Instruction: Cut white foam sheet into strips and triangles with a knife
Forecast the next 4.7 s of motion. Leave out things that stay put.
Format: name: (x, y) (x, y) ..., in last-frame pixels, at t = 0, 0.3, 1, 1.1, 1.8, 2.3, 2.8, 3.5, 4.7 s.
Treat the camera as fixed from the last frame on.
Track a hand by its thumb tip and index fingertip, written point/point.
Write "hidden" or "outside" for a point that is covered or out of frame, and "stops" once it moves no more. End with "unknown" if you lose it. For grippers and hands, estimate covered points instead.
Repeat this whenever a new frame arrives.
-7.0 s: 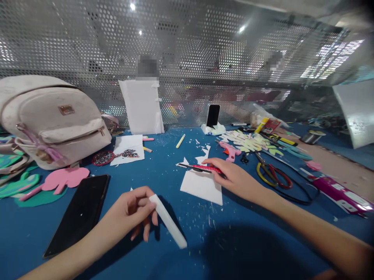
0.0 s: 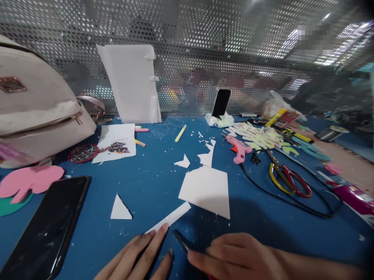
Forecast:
red utility knife: hidden (207, 265) (219, 201) (238, 207) (238, 207) (238, 207) (238, 207) (238, 207) (223, 201)
short white foam strip: hidden hidden hidden hidden hidden outside (188, 246) (168, 264) (168, 260)

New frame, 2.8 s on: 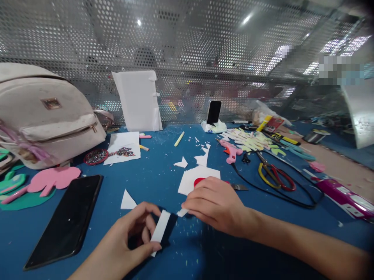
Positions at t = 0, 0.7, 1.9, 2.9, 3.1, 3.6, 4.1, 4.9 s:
red utility knife: (200, 182) (200, 182) (209, 183) (219, 182) (221, 185) (227, 187) (230, 185) (274, 180)
white foam sheet: (198, 177) (198, 177) (198, 177) (202, 201) (202, 206) (206, 211) (214, 223) (204, 203)
white foam strip: (160, 229) (159, 229) (166, 223) (158, 187) (164, 185) (157, 184) stops
short white foam strip: (183, 212) (170, 238) (169, 233) (157, 192) (161, 192) hidden hidden (157, 191)
left hand: (161, 242)/(161, 223) (147, 236)/(163, 213) (165, 239)/(171, 214) (155, 193)/(165, 180) (164, 201)/(173, 185) (186, 226)/(191, 187) (184, 206)/(190, 182) (217, 246)/(214, 231)
right hand: (189, 210)/(183, 209) (176, 245)/(176, 225) (200, 188)/(195, 184) (219, 186)/(219, 182) (221, 188)/(223, 187) (216, 178)/(222, 183) (222, 180)/(226, 182) (239, 171)/(237, 181)

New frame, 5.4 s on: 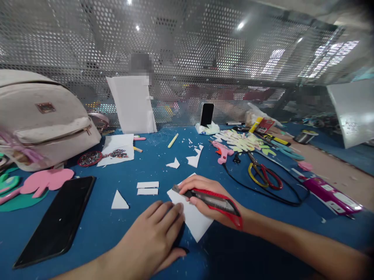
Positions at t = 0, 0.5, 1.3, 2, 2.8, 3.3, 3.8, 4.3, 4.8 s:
red utility knife: (210, 201) (204, 205) (203, 212) (202, 215) (205, 208) (199, 200) (204, 206) (208, 215) (209, 221)
white foam sheet: (194, 213) (189, 202) stops
left hand: (190, 256)/(188, 219) (176, 254)/(183, 214) (175, 254)/(180, 213) (175, 253)/(182, 211) (173, 250)/(182, 214) (172, 252)/(183, 215) (171, 252)/(182, 215) stops
right hand: (191, 199)/(180, 195) (186, 203)/(173, 196) (184, 206)/(175, 201) (186, 206)/(176, 202) (182, 199)/(173, 198) (177, 191)/(171, 195) (180, 195)/(175, 199) (184, 205)/(178, 205) (187, 210)/(179, 210)

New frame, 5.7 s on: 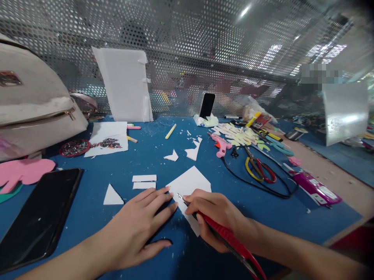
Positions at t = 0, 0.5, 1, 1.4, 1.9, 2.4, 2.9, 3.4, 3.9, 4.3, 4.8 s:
red utility knife: (224, 235) (224, 243) (229, 253) (235, 260) (238, 265) (236, 266) (281, 253) (200, 197) stops
left hand: (168, 240)/(179, 207) (168, 240)/(180, 208) (165, 236)/(180, 207) (165, 235)/(181, 208) (165, 234)/(180, 209) (165, 234)/(181, 209) (178, 231)/(189, 219) (191, 222)/(190, 222) (196, 227)/(191, 226) (195, 230)/(190, 226) (176, 244)/(172, 237)
right hand: (200, 219)/(189, 218) (204, 226)/(192, 226) (211, 235)/(197, 236) (223, 245)/(207, 247) (233, 253)/(216, 258) (239, 267)/(225, 273) (248, 224)/(232, 223) (200, 190)/(183, 179) (197, 189)/(183, 180) stops

